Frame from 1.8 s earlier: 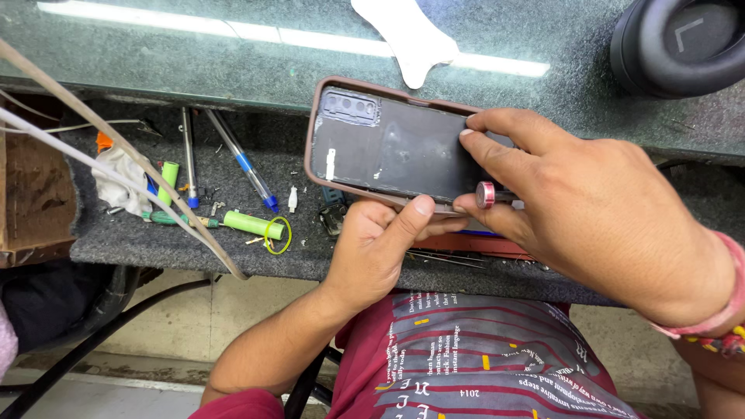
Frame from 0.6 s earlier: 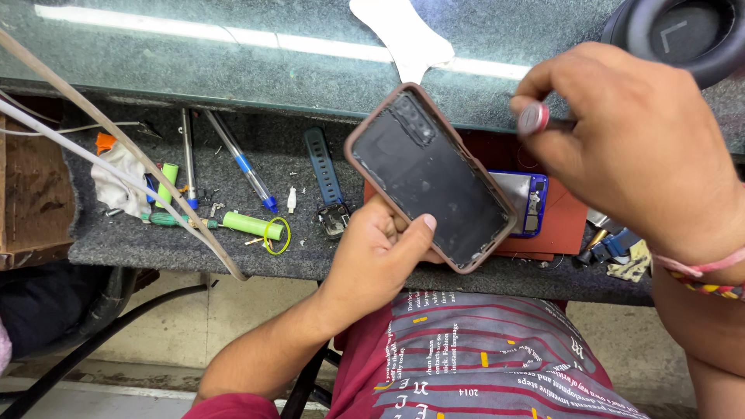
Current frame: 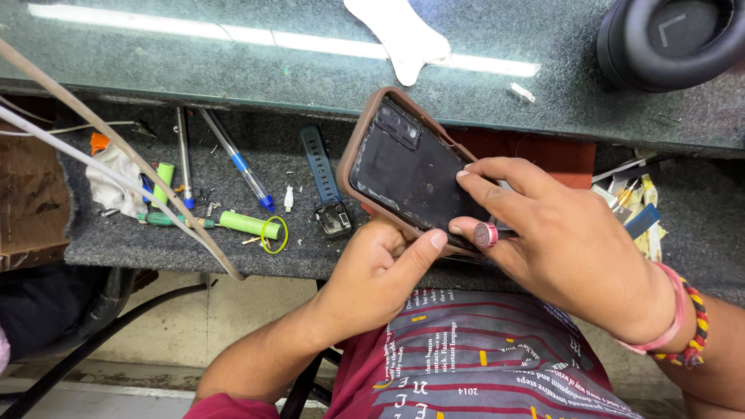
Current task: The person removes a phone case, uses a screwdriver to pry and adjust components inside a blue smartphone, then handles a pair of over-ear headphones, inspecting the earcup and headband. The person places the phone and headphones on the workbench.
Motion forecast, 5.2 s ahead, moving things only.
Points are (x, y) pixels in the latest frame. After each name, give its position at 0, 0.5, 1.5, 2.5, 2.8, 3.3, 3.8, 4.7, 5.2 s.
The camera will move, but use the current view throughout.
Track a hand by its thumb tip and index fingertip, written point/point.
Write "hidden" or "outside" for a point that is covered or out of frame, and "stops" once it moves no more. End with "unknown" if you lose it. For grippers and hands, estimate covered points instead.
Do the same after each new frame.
brown phone case: (425, 177) (417, 175) (412, 172) (417, 164) (350, 95) (337, 62) stops
phone back panel: (425, 172) (440, 168) (496, 25) (503, 44) stops
silver screwdriver with red cap: (496, 234) (494, 247) (543, 83) (516, 224) (605, 173) (583, 176) (571, 206) (565, 220) (518, 181)
left hand: (439, 239)/(463, 233) (434, 229)/(461, 211) (397, 212)/(426, 199) (419, 223)/(444, 216) (355, 147)/(381, 144) (447, 207)/(437, 168) (445, 212)/(447, 194) (442, 215)/(440, 200) (386, 165)/(382, 153)
right hand: (465, 236)/(467, 180) (467, 227)/(472, 192) (547, 110)/(554, 83) (498, 238)/(504, 221) (602, 178)/(591, 171) (601, 174)/(589, 170) (575, 211)/(564, 198) (550, 228)/(553, 211) (503, 188)/(530, 168)

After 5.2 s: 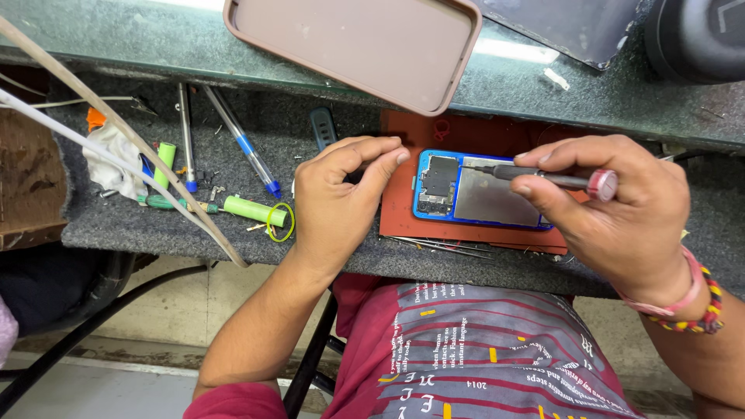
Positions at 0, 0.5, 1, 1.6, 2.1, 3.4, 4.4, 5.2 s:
silver screwdriver with red cap: (541, 177) (496, 161) (524, 201) (523, 204) (487, 222) (442, 217) hidden (507, 187)
left hand: (399, 154)/(395, 141) (397, 153)/(392, 139) (394, 151)/(390, 138) (395, 148)/(390, 135) (393, 149)/(389, 136) (396, 152)/(392, 141) (406, 161)/(401, 151) (421, 179)/(413, 170)
right hand: (524, 184)/(555, 163) (471, 167)/(501, 154) (505, 210)/(534, 196) (502, 211)/(532, 200) (470, 232)/(493, 215) (443, 253)/(447, 235) (435, 253)/(443, 230) (496, 195)/(532, 186)

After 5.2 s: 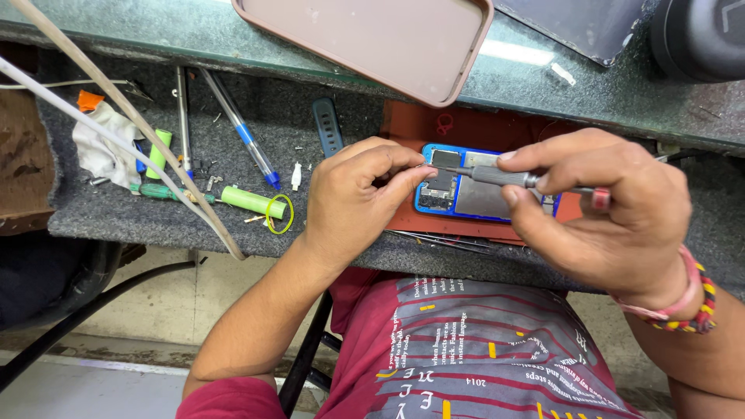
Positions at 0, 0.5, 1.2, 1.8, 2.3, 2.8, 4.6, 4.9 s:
silver screwdriver with red cap: (521, 179) (519, 177) (526, 183) (523, 182) (522, 185) (563, 193) (634, 212) (630, 208)
left hand: (429, 172)/(422, 162) (431, 173)/(424, 165) (435, 178)/(427, 168) (438, 182)/(427, 174) (439, 183)/(428, 177) (442, 186)/(430, 176) stops
right hand: (510, 187)/(549, 178) (506, 183)/(546, 172) (510, 189)/(556, 178) (509, 191)/(550, 179) (504, 195)/(544, 184) (553, 203)/(602, 193) (618, 217)/(654, 220) (614, 215)/(649, 209)

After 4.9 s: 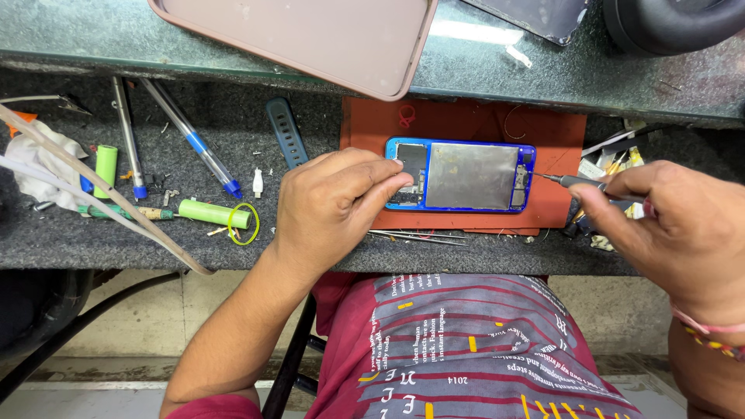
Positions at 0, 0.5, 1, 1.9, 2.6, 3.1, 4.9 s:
silver screwdriver with red cap: (596, 187) (596, 179) (596, 181) (578, 207) (501, 238) (491, 240) (589, 204)
left hand: (406, 182)/(393, 173) (416, 198)/(405, 190) (422, 221)/(420, 206) (424, 223)/(413, 210) (421, 228)/(414, 212) (423, 226)/(414, 211) (412, 207)/(414, 190)
right hand: (581, 195)/(614, 187) (581, 194)/(607, 172) (582, 193)/(610, 171) (553, 211)/(593, 199) (484, 248)/(528, 238) (486, 256)/(517, 253) (572, 221)/(595, 211)

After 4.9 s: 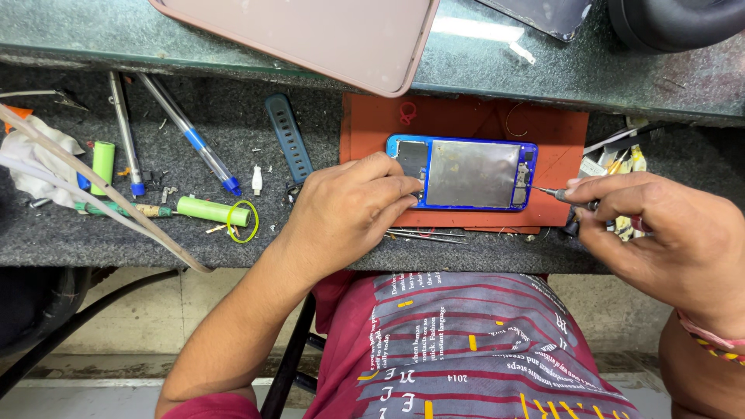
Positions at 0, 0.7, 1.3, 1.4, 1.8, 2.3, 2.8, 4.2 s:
phone back panel: (536, 10) (536, 10) (536, 10) (536, 10) (536, 10) outside hidden (455, 174)
silver screwdriver with red cap: (591, 205) (598, 200) (592, 187) (593, 188) (602, 173) hidden hidden (472, 216)
left hand: (413, 206)/(415, 189) (412, 205)/(414, 188) (411, 205)/(413, 189) (412, 205)/(413, 189) (412, 206)/(413, 188) (411, 204)/(411, 184) (390, 165)/(388, 151) (385, 165)/(386, 146)
right hand: (574, 221)/(597, 212) (573, 206)/(597, 177) (580, 206)/(606, 176) (578, 207)/(604, 175) (585, 173)/(583, 124) (484, 10)/outside (567, 62)/(570, 16) (444, 223)/(438, 184)

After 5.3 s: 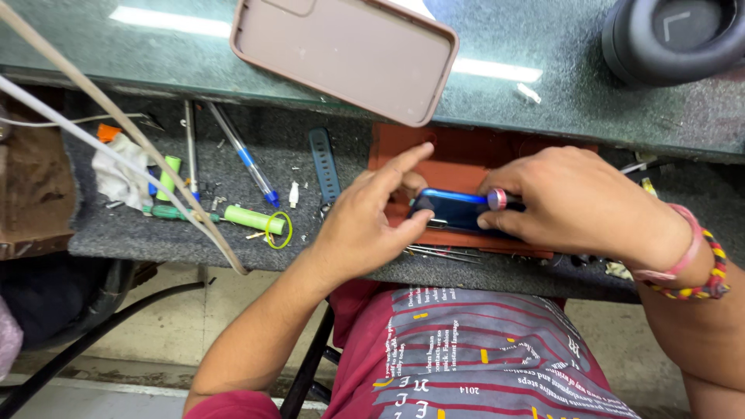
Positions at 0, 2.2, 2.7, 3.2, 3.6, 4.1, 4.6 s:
silver screwdriver with red cap: (505, 201) (523, 229) (517, 219) (543, 223) (556, 248) stops
black over-ear headphones: (678, 30) (678, 30) (678, 30) (678, 30) (678, 30) (662, 56) (642, 27)
right hand: (481, 225)/(489, 198) (506, 221)/(506, 200) (510, 224)/(508, 201) (558, 229)/(560, 208) outside outside (708, 123)/(731, 105)

